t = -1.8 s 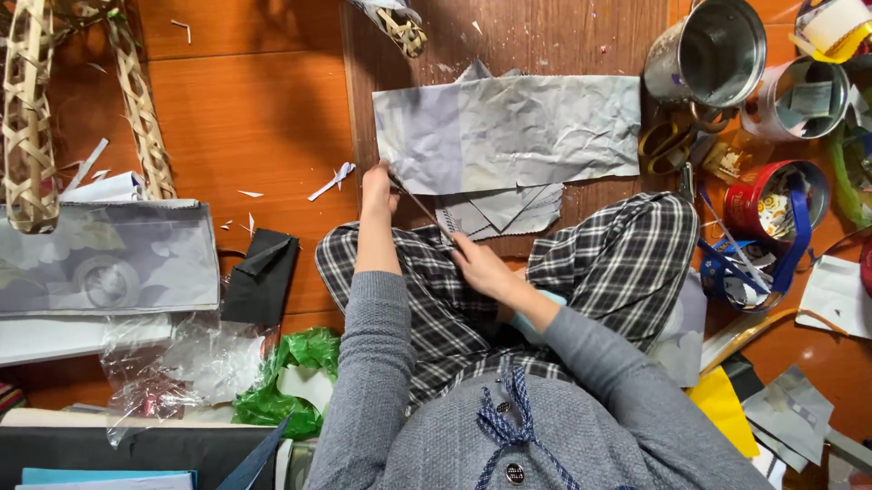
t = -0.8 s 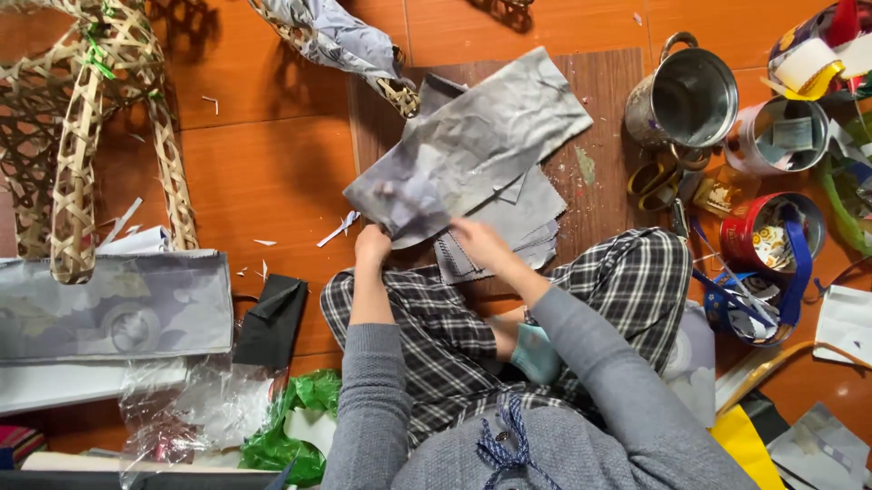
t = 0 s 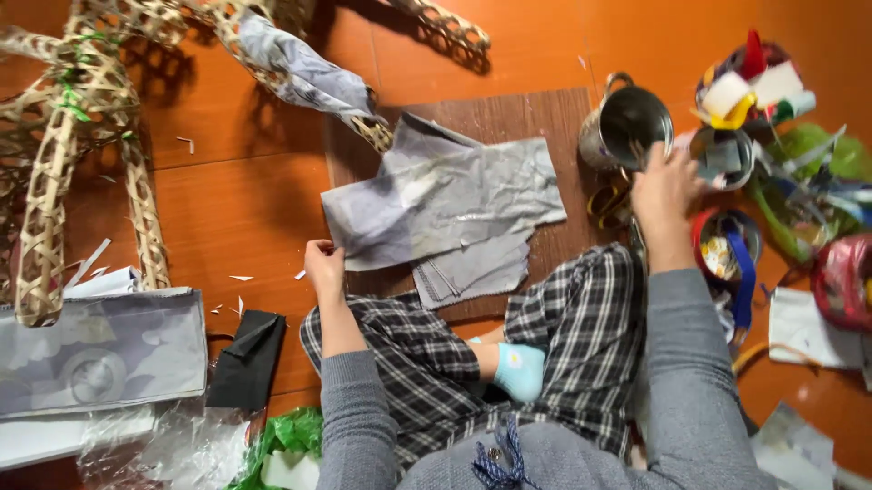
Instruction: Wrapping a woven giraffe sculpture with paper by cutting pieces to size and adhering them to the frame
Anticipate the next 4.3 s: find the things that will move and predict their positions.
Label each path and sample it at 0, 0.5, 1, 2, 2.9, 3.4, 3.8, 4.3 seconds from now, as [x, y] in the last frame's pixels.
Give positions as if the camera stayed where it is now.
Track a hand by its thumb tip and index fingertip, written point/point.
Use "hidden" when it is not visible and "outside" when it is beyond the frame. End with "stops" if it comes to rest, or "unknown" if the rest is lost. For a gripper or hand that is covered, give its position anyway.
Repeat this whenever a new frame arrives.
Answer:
grey patterned paper sheet: [444, 201] [426, 207] [440, 212] [440, 212] [440, 212] [380, 225] [386, 212] [385, 205]
woven bamboo giraffe with papered legs: [300, 48] [223, 15] [212, 59] [472, 197] [475, 237] [478, 178] stops
left hand: [340, 250]/[330, 244] [358, 242]/[344, 221] [397, 192]/[381, 188] [440, 295]/[423, 276] [433, 307]/[406, 261] [331, 244]/[314, 246] [341, 227]/[325, 228] [329, 222]/[322, 221]
right hand: [637, 177]/[658, 145] [317, 95]/[314, 54] [362, 155]/[322, 135] [483, 271]/[492, 243] [511, 273]/[512, 259] [563, 199]/[565, 195] [546, 201]/[543, 195] [539, 195]/[540, 188]

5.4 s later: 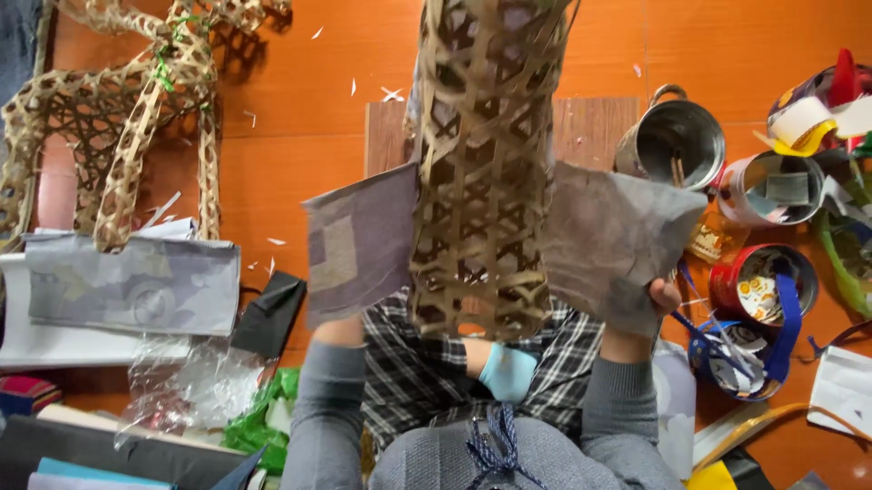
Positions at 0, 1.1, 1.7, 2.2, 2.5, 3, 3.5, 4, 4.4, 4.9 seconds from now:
grey patterned paper sheet: [565, 242] [578, 244] [549, 285] [527, 281] [505, 279] [462, 305] [458, 313] [456, 290] stops
woven bamboo giraffe with papered legs: [485, 163] [469, 167] [478, 161] [482, 158] [480, 162] [473, 174] [470, 177] stops
left hand: [317, 261]/[325, 274] [468, 82]/[482, 91] [477, 286]/[475, 237] [484, 282]/[489, 236] [486, 288]/[488, 240] [435, 308]/[455, 279] [456, 307]/[467, 279] [443, 280]/[371, 237] [468, 267]/[393, 198] [440, 250]/[424, 216]
right hand: [650, 257]/[638, 214] [649, 252]/[655, 205] [632, 370]/[622, 317] [539, 288]/[532, 243] [515, 288]/[508, 245] [511, 312]/[488, 249] [493, 331]/[467, 263] [446, 346]/[438, 291] [437, 359]/[427, 337] [468, 339]/[456, 323]

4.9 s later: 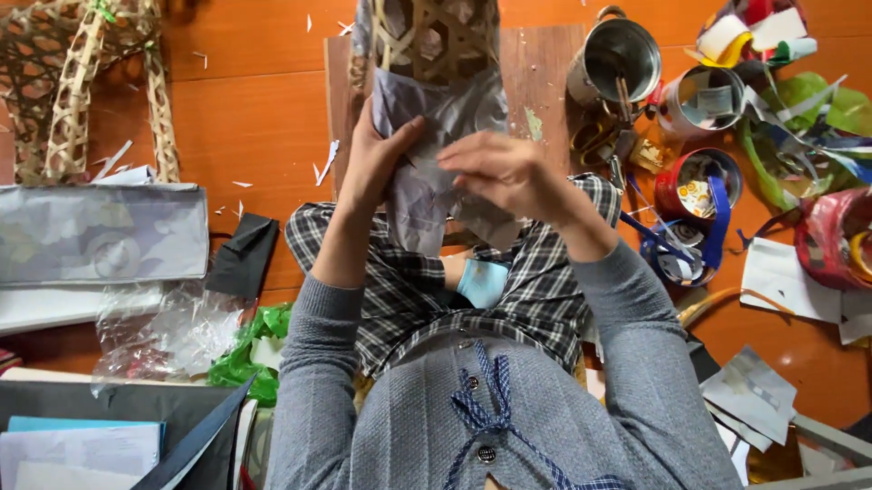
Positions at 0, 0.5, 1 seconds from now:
grey patterned paper sheet: [439, 147] [428, 133] [386, 69]
woven bamboo giraffe with papered legs: [436, 61] [418, 35] outside
left hand: [420, 120]/[401, 96] [404, 93]/[383, 61] [322, 43]/[298, 39]
right hand: [454, 184]/[442, 167] [490, 186]/[488, 194] [474, 116]/[470, 113]

